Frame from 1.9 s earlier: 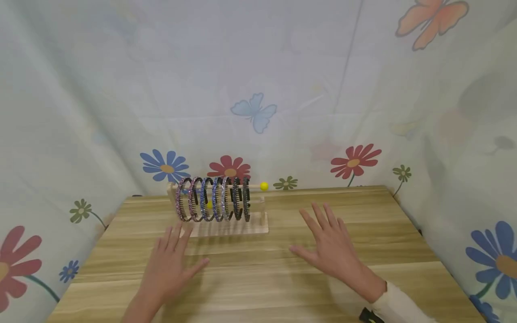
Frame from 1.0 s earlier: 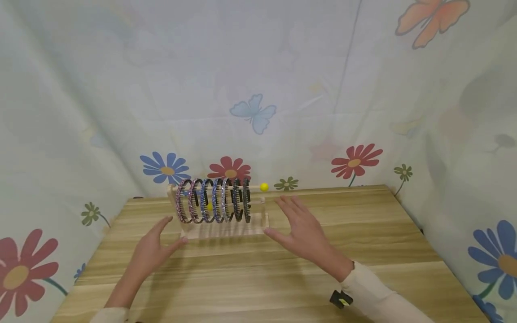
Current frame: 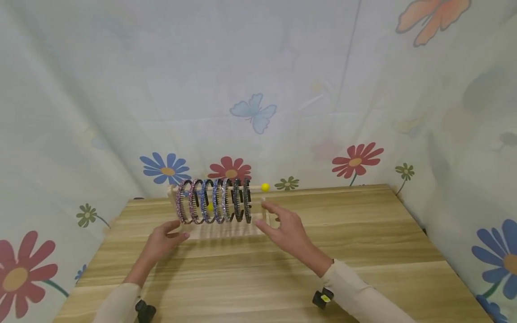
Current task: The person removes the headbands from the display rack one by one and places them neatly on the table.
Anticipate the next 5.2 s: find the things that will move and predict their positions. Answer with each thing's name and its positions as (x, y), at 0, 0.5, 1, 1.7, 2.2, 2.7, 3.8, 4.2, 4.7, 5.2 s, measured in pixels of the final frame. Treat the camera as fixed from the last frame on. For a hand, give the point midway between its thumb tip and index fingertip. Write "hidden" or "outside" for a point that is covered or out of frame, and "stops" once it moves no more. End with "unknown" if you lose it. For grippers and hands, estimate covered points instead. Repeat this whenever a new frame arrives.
black beaded headband: (247, 200) (247, 200) (247, 200) (247, 199) (249, 198) (255, 193) (259, 182) (263, 179) (272, 175) (286, 172)
right hand: (253, 211) (246, 211) (242, 216) (242, 215) (245, 213) (249, 209) (253, 198) (256, 195) (264, 190) (277, 185)

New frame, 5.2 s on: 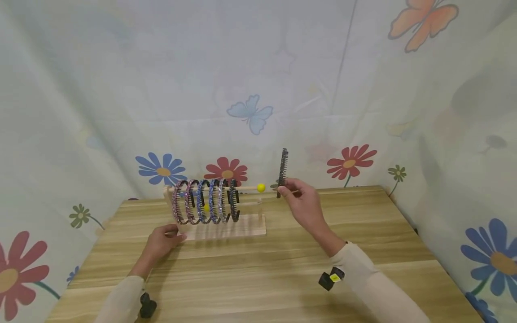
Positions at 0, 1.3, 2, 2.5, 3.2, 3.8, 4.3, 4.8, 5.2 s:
black beaded headband: (283, 172) (343, 176) (360, 189) (368, 200) (372, 209) (370, 213) stops
right hand: (274, 185) (320, 185) (334, 193) (342, 200) (347, 209) (347, 211) (344, 209) (344, 196) (331, 191)

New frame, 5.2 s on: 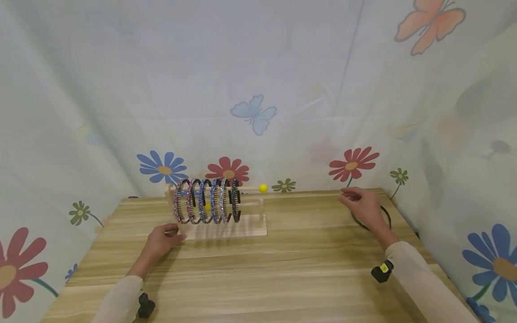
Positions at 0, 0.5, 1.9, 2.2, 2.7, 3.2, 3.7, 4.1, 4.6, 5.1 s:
dark rhinestone headband: (235, 200) (235, 200) (235, 200) (235, 200) (235, 200) (235, 200) (241, 199) (245, 194) (249, 190) (251, 188)
right hand: (332, 193) (306, 193) (235, 213) (231, 215) (229, 216) (229, 216) (237, 213) (241, 208) (244, 204) (246, 201)

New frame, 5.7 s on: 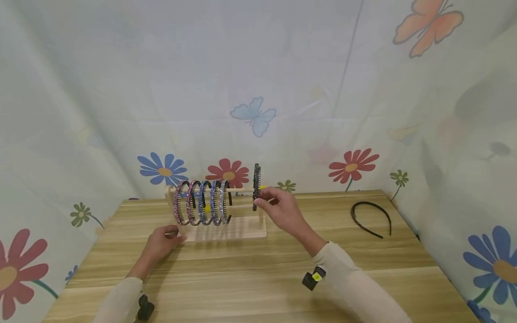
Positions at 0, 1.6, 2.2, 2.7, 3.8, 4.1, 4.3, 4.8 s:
dark rhinestone headband: (257, 186) (307, 193) (322, 203) (330, 209) (330, 215) stops
right hand: (251, 199) (289, 192) (300, 196) (306, 200) (305, 206) stops

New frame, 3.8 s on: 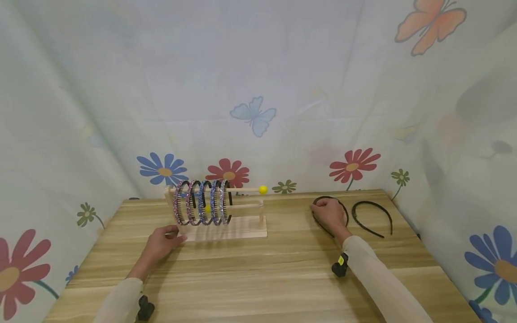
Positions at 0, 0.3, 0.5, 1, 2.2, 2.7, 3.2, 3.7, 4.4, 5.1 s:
right hand: (306, 206) (305, 206) (305, 206) (305, 207) (292, 190) (267, 198) (240, 208) (222, 215) (217, 217) (222, 216)

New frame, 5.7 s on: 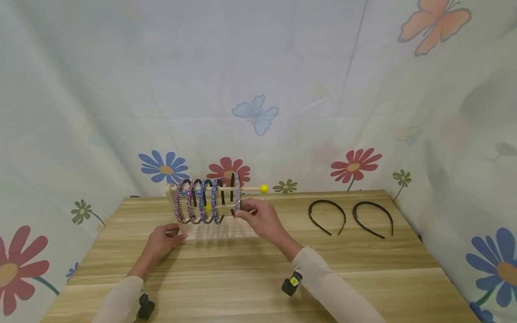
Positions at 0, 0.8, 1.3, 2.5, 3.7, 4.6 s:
silver rhinestone headband: (237, 194) (244, 189) (251, 187) (276, 177) (288, 197) (290, 212)
right hand: (231, 210) (239, 207) (244, 201) (266, 191) (273, 196) (268, 205)

